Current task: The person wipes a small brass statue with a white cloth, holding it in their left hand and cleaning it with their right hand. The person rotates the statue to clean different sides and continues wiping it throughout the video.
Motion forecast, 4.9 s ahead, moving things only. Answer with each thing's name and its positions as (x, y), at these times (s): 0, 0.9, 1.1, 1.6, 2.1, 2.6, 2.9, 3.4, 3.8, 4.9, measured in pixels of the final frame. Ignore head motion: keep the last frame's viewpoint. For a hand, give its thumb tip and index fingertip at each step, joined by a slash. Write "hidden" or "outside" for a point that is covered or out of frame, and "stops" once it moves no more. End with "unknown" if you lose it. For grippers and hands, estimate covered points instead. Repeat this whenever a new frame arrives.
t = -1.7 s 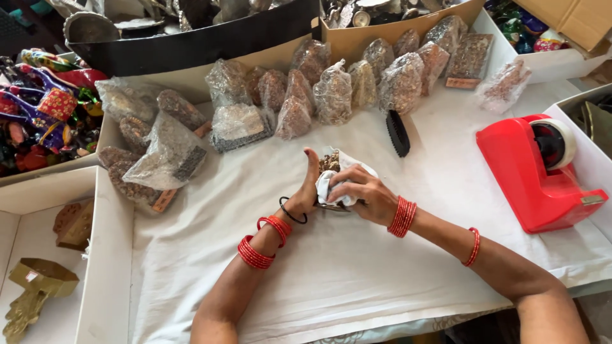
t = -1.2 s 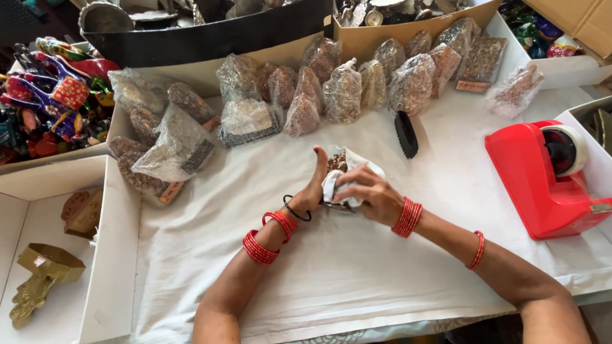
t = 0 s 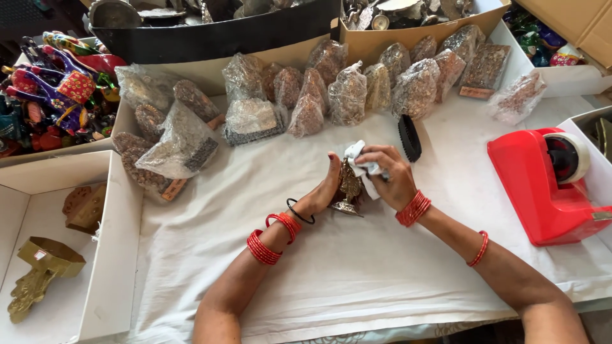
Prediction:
small brass statue: (349, 185) (349, 186) (344, 181) (342, 179) (342, 175) (344, 174) (344, 179) stops
white cloth: (363, 163) (365, 163) (349, 181) (348, 182) (351, 180) (351, 180) (355, 173) (356, 175) (358, 173) (350, 183)
left hand: (328, 155)/(361, 161) (327, 155)/(365, 170) (323, 153)/(361, 167) (322, 150)/(358, 164) (322, 150)/(353, 150) (323, 151)/(352, 151) (324, 152)/(353, 154) (325, 151)/(355, 155) stops
right hand: (361, 176)/(356, 165) (362, 173)/(357, 165) (355, 189)/(348, 181) (356, 193)/(345, 185) (356, 193)/(346, 185) (355, 192)/(346, 185) (357, 187)/(351, 177) (360, 187)/(351, 176) (360, 182)/(354, 174) (353, 191)/(347, 181)

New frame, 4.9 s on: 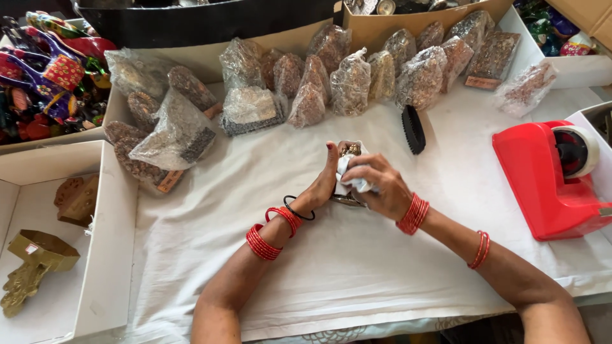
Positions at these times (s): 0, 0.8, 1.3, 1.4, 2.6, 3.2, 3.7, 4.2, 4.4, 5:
white cloth: (352, 176) (352, 173) (350, 177) (357, 167) (350, 176) (348, 180) (351, 176) (352, 175) (369, 159) (362, 169)
right hand: (354, 184)/(348, 173) (355, 180)/(349, 170) (356, 181)/(349, 174) (362, 172)/(352, 165) (360, 181)/(347, 175) (359, 186)/(345, 180) (358, 185)/(348, 178) (363, 184)/(348, 180) (369, 166)/(359, 157) (367, 176)/(355, 168)

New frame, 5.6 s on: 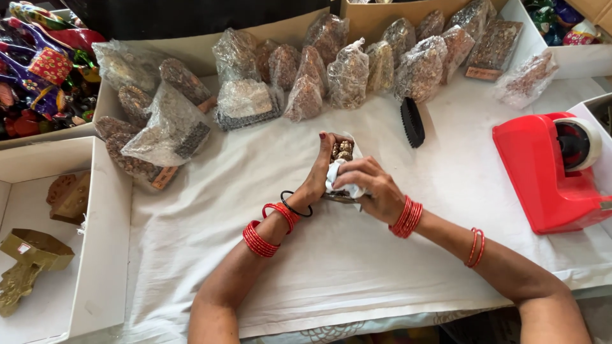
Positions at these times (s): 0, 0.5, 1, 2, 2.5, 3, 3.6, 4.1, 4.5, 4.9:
small brass statue: (341, 169) (341, 170) (341, 171) (338, 175) (340, 176) (341, 172) (342, 173) (353, 180) (352, 174) (354, 167)
white cloth: (343, 179) (344, 177) (344, 177) (345, 169) (350, 169) (347, 169) (345, 175) (378, 142) stops
left hand: (321, 134)/(350, 145) (319, 135)/(349, 145) (318, 136)/(349, 146) (320, 137)/(350, 148) (323, 136)/(350, 149) (323, 136)/(350, 144) (320, 136)/(351, 148) (363, 173)/(371, 152) (359, 178)/(365, 161) (372, 175)/(354, 141)
right hand: (356, 185)/(341, 179) (351, 184)/(340, 178) (353, 184)/(341, 179) (357, 173)/(343, 170) (357, 169)/(346, 164) (361, 172)/(349, 168) (360, 185)/(341, 179) (374, 146)/(377, 132) (369, 150)/(378, 121) (373, 151)/(379, 119)

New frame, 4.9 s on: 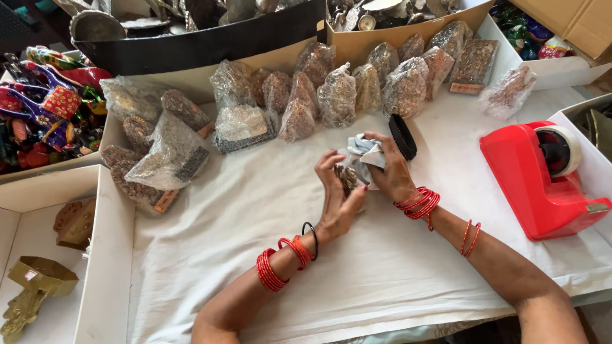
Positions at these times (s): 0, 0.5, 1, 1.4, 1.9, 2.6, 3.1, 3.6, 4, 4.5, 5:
small brass statue: (346, 179) (333, 172) (335, 176) (338, 186) (336, 177) (344, 190) (342, 189) (336, 183) (332, 173) stops
white cloth: (365, 156) (334, 191) (336, 195) (339, 181) (337, 194) (353, 164) (350, 163) (346, 175) (344, 186) stops
left hand: (363, 186)/(345, 154) (322, 154)/(351, 138) (326, 150)/(357, 145) (319, 146)/(356, 149) (304, 146)/(357, 150) (314, 151)/(358, 158) (315, 150)/(354, 156) (308, 148)/(352, 149) stops
right hand: (366, 163)/(368, 134) (351, 200)/(333, 192) (349, 200)/(332, 199) (348, 191)/(333, 187) (351, 193)/(330, 197) (361, 179)/(341, 168) (363, 178)/(341, 166) (350, 187)/(336, 174) (349, 199)/(333, 186) (356, 199)/(337, 187) (354, 199)/(339, 184)

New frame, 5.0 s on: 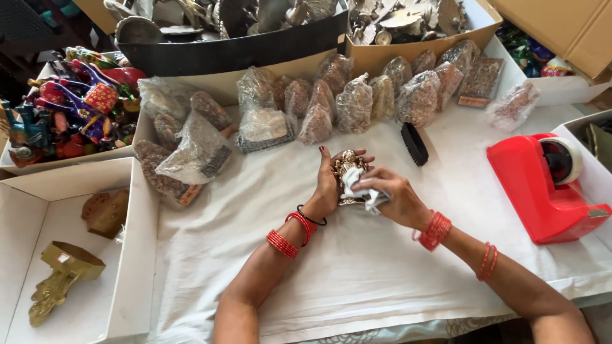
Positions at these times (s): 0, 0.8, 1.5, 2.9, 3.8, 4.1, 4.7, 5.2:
small brass statue: (348, 175) (351, 176) (352, 174) (362, 186) (349, 183) (358, 190) (361, 189) (354, 180)
white cloth: (362, 187) (368, 182) (371, 184) (371, 170) (357, 189) (363, 177) (363, 177) (366, 189)
left hand: (322, 145)/(363, 151) (325, 146)/(364, 151) (325, 145)/(364, 150) (341, 153)/(370, 156) (330, 152)/(366, 156) (334, 155)/(369, 157) (333, 154)/(372, 158) (328, 149)/(373, 155)
right hand: (369, 197)/(356, 182) (371, 191)/(362, 177) (373, 193)/(362, 180) (377, 182)/(364, 164) (364, 195)/(350, 185) (365, 180)/(351, 169) (366, 178)/(351, 174) (371, 198)/(358, 186)

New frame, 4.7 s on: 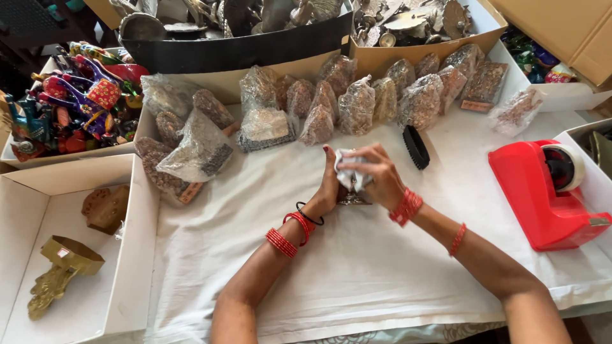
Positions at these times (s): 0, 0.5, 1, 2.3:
white cloth: (352, 169) (355, 181) (366, 191) (365, 192)
right hand: (355, 170)/(340, 166) (361, 190)/(347, 179) (364, 201)/(357, 185) (365, 199)/(357, 182)

